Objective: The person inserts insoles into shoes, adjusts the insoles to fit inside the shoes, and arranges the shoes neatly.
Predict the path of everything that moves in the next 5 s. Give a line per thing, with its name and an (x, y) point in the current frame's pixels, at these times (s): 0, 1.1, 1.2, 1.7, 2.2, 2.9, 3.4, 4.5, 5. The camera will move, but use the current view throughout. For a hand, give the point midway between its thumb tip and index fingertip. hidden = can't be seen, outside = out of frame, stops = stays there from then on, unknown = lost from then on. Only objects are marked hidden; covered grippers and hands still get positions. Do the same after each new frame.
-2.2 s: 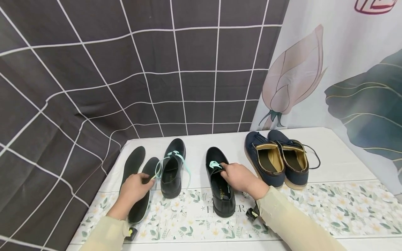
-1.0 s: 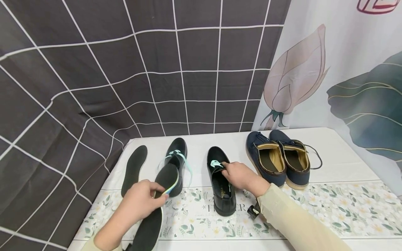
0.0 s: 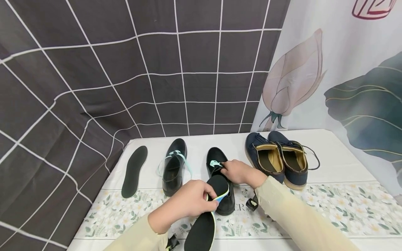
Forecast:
black insole: (207, 215) (213, 212) (212, 212) (215, 208) (221, 202) (221, 203) (220, 205) (225, 195) (221, 203)
left hand: (220, 205) (227, 197) (226, 196) (222, 199) (221, 190) (229, 188) (225, 192) (227, 198) (226, 192)

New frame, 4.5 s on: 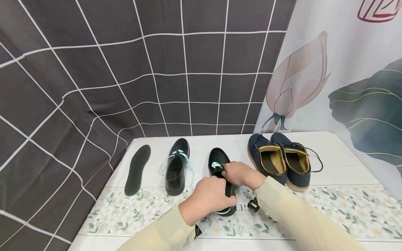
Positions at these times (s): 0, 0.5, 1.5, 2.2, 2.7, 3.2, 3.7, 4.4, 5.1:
black insole: (227, 195) (223, 203) hidden hidden hidden hidden hidden hidden hidden
left hand: (229, 198) (228, 192) (232, 194) (231, 188) (233, 188) (234, 194) (234, 205) (235, 203) (211, 180)

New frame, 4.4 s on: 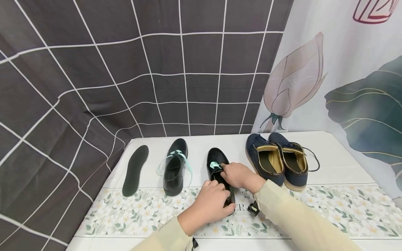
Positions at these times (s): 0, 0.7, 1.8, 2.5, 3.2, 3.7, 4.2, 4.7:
black leather shoe with mint laces: (220, 178) (220, 181) (207, 180) (198, 183) (196, 177) (197, 171) stops
left hand: (233, 203) (209, 180) (206, 185) (197, 191) (193, 182) (189, 186) (190, 194) (194, 197)
right hand: (223, 169) (227, 169) (217, 169) (208, 173) (207, 167) (209, 160) stops

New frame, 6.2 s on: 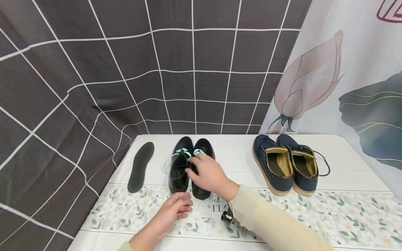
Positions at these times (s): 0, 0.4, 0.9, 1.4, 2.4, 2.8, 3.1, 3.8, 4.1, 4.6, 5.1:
black leather shoe with mint laces: (180, 165) (180, 165) (181, 164) (178, 164) (171, 162) (169, 163) (169, 159) (190, 160) (209, 166) (238, 184) (240, 190)
left hand: (191, 199) (185, 202) (184, 203) (171, 195) (167, 168) (165, 169) (165, 167) (185, 170) (204, 176) (233, 190) (236, 193)
right hand: (191, 165) (175, 181) (179, 189) (180, 192) (179, 194) (178, 195) (179, 197) (201, 206) (220, 216) (247, 236) (247, 233)

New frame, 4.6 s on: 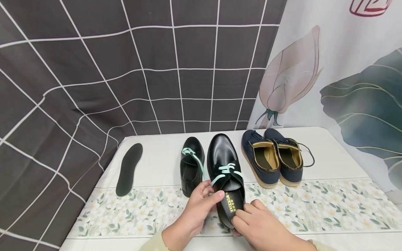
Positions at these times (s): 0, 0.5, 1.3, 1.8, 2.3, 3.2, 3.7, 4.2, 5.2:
left hand: (222, 186) (226, 190) (224, 187) (222, 186) (222, 185) (222, 186) (221, 185) (220, 185) (212, 189)
right hand: (235, 230) (236, 228) (230, 220) (228, 183) (223, 180) (227, 170) stops

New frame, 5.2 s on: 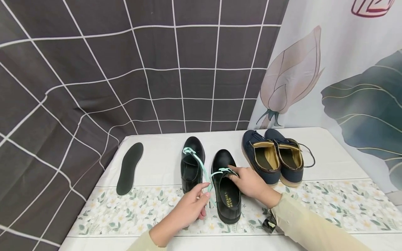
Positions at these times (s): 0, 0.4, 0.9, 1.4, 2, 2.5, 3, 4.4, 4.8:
black insole: (129, 168) (129, 168) (129, 168) (129, 168) (131, 168) (131, 168) (133, 173) stops
left hand: (212, 189) (191, 184) (159, 168) (143, 161) (136, 157) (138, 158) (139, 163) (134, 162) (134, 160)

